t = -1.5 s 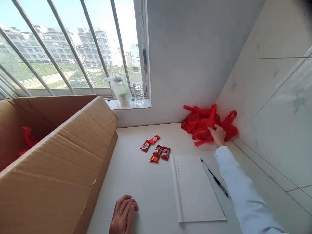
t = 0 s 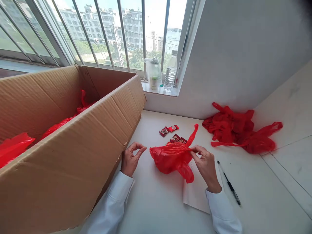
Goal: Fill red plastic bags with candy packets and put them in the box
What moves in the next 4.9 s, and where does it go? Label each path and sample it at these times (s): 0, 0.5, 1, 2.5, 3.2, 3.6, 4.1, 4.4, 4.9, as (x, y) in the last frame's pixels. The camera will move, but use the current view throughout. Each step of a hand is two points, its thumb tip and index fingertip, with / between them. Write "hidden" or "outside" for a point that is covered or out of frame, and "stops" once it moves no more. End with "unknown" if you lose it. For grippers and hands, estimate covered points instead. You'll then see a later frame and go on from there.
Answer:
red plastic bag of candy: (172, 158) (173, 162) (175, 157) (166, 157) (171, 161) (166, 171) (169, 169) (173, 165) (172, 166)
left hand: (148, 147)/(146, 152) (171, 155)/(168, 160) (150, 150)/(147, 156) (146, 158)/(153, 154) (150, 167)/(149, 164) (155, 186)/(156, 169) (141, 176)/(153, 171) (160, 157)/(164, 158) (163, 167)/(167, 158)
right hand: (189, 151)/(186, 153) (184, 156)/(183, 159) (201, 158)/(200, 160) (184, 157)/(177, 156) (184, 161)/(186, 159) (186, 189)/(182, 161) (189, 188)/(184, 154) (185, 162)/(181, 154) (181, 171)/(179, 158)

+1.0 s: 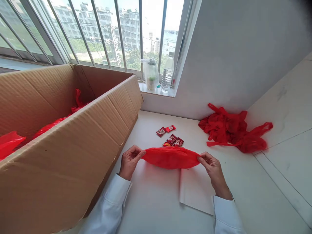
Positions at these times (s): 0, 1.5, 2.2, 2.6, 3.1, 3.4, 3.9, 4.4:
red plastic bag of candy: (171, 158) (163, 158) (167, 161) (163, 172) (166, 170) (169, 166) (169, 167) (167, 168)
left hand: (146, 151)/(143, 157) (142, 158)/(149, 155) (146, 168)/(145, 165) (150, 187)/(151, 169) (137, 178)/(149, 172) (157, 158)/(161, 159) (160, 168)/(164, 159) (158, 164)/(160, 154)
right hand: (197, 158)/(196, 160) (180, 158)/(174, 157) (181, 162)/(182, 159) (182, 190)/(179, 161) (185, 188)/(181, 155) (182, 163)/(178, 155) (178, 171)/(175, 158) (175, 164)/(170, 164)

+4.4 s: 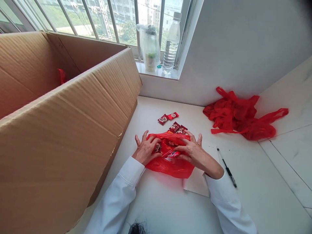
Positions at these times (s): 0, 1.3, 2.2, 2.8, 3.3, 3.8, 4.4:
red candy packet with black lettering: (173, 155) (195, 133) stops
left hand: (160, 153)/(162, 143) (158, 156)/(164, 149) (163, 150)/(163, 148) (164, 154)/(171, 146) (162, 160)/(164, 155) (162, 160)/(163, 155) (164, 157)/(166, 153)
right hand: (178, 154)/(173, 153) (182, 154)/(179, 148) (180, 152)/(178, 149) (182, 143)/(178, 146) unknown

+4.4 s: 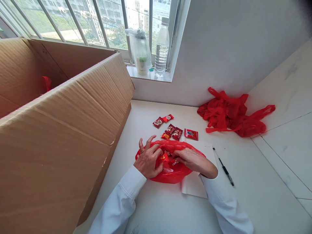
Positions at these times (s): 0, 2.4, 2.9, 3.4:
left hand: (161, 163)/(162, 158) (143, 151)/(158, 143) (142, 149)/(156, 139) (146, 153)/(159, 146)

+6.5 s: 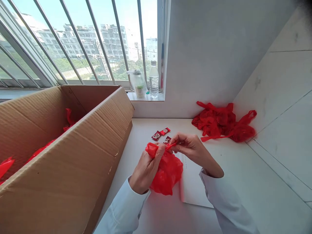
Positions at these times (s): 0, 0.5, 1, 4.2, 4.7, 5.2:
red plastic bag with long handles: (243, 131) (243, 131) (243, 131) (243, 131) (235, 127) (232, 147)
left hand: (166, 146)/(168, 154) (168, 168)/(159, 167) (161, 161)/(165, 168) unknown
right hand: (172, 146)/(172, 147) (179, 175)/(175, 178) (162, 161)/(153, 156) (215, 128)/(217, 126) (236, 131)/(240, 130) (246, 138)/(241, 142)

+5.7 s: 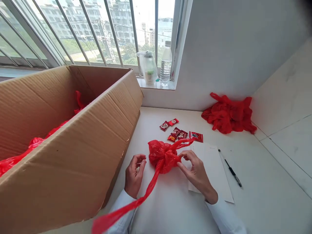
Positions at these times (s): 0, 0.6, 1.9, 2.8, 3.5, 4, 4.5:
red plastic bag with long handles: (163, 157) (165, 158) (169, 158) (171, 160) (168, 158) (165, 158) (163, 160)
left hand: (144, 160)/(146, 158) (162, 156)/(165, 156) (157, 153)/(155, 153) (147, 157)/(148, 157) (143, 157)/(142, 156) (138, 160)/(140, 145) (168, 178)/(182, 177)
right hand: (179, 162)/(179, 160) (172, 157)/(168, 157) (184, 154)/(184, 154) (200, 159)/(201, 160) (215, 163)/(220, 150) (181, 174)/(185, 182) (180, 173)/(178, 171)

